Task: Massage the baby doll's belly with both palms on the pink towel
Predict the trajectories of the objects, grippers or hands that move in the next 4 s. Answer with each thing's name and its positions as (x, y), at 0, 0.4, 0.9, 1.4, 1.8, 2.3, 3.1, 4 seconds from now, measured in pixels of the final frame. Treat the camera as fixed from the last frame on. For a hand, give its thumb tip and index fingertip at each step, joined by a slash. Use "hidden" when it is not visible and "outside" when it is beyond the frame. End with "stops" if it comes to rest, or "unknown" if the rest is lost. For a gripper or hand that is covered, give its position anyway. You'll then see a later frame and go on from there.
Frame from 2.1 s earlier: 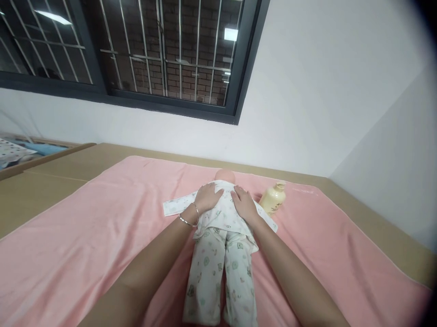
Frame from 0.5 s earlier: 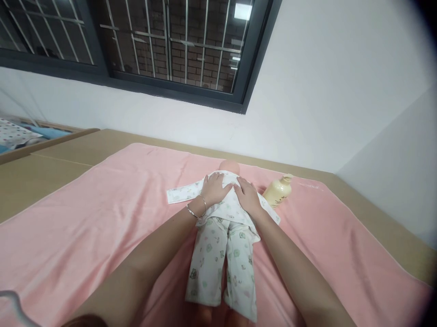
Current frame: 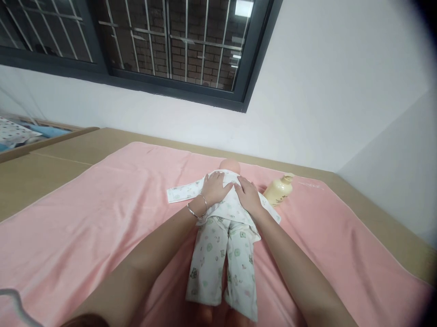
left hand: (232, 183)/(226, 175) (232, 182)/(225, 175) (227, 179)/(227, 179) (226, 185)/(229, 184) (229, 180)/(224, 173) (232, 184)/(240, 178) (229, 182)/(224, 174) (229, 182)/(224, 174)
right hand: (236, 184)/(236, 177) (236, 184)/(237, 178) (233, 184)/(232, 177) (230, 191)/(226, 180) (236, 181)/(237, 177) (230, 190)/(222, 178) (234, 182)/(232, 175) (233, 183)/(232, 176)

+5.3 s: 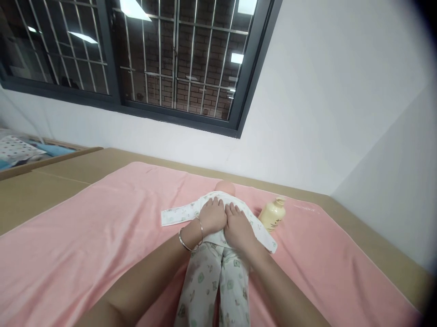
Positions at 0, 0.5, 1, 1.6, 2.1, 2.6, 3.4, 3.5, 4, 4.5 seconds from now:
left hand: (224, 212)/(224, 203) (224, 205)/(223, 196) (226, 203)/(223, 197) (226, 203)/(222, 197) (226, 203)/(222, 196) (220, 209)/(222, 204) (226, 210)/(231, 204) (224, 204)/(226, 200) (224, 207)/(226, 207) (223, 202)/(223, 198)
right hand: (225, 217)/(226, 204) (228, 206)/(228, 198) (229, 204)/(231, 198) (231, 205)/(233, 199) (231, 204)/(233, 199) (222, 216)/(221, 202) (224, 213)/(220, 200) (228, 207)/(226, 198) (225, 216)/(225, 204) unknown

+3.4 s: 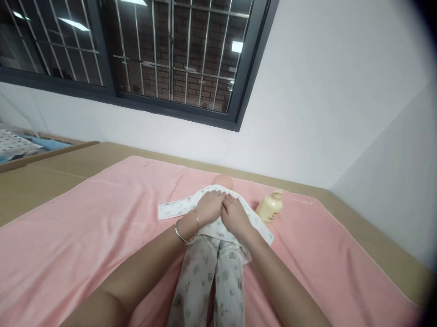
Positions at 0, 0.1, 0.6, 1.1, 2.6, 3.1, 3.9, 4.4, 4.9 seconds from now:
left hand: (223, 204)/(228, 199) (221, 199)/(223, 194) (221, 202)/(224, 201) (220, 197)/(220, 192) (215, 191)/(220, 193) (215, 192)/(221, 194) (218, 194)/(219, 190) (250, 199)/(251, 196) (250, 183)/(262, 193)

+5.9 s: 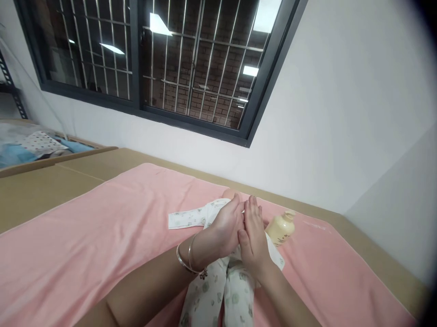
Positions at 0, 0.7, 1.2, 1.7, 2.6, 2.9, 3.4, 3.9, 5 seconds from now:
left hand: (240, 193)/(261, 197) (234, 196)/(256, 200) (241, 222)/(247, 207) (237, 207)/(245, 203) (223, 205)/(229, 204) (223, 204)/(229, 205) (222, 207)/(227, 205) (225, 207)/(229, 207) (232, 211)/(235, 214)
right hand: (241, 228)/(247, 202) (232, 270)/(238, 219) (228, 262)/(234, 219) (232, 233)/(231, 207) (226, 225)/(225, 212) (235, 216)/(233, 208) (227, 222)/(220, 214) (228, 222)/(221, 211) (234, 219)/(230, 210)

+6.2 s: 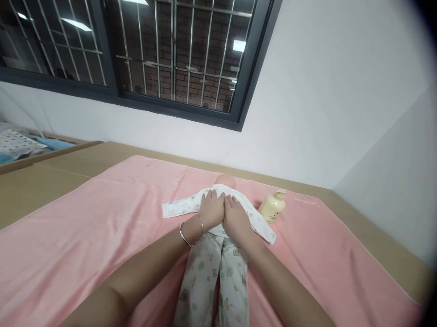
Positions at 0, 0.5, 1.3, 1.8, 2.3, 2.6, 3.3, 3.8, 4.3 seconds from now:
left hand: (223, 202)/(225, 194) (220, 194)/(221, 189) (218, 197)/(215, 198) (222, 197)/(224, 194) (224, 204)/(226, 205) (223, 199)/(220, 191) (223, 197)/(224, 192) (223, 198)/(223, 191) (222, 197)/(221, 190)
right hand: (225, 210)/(224, 196) (227, 202)/(231, 191) (226, 204)/(231, 195) (230, 199)/(231, 193) (227, 207)/(224, 199) (235, 198)/(236, 195) (227, 200)/(225, 192) stops

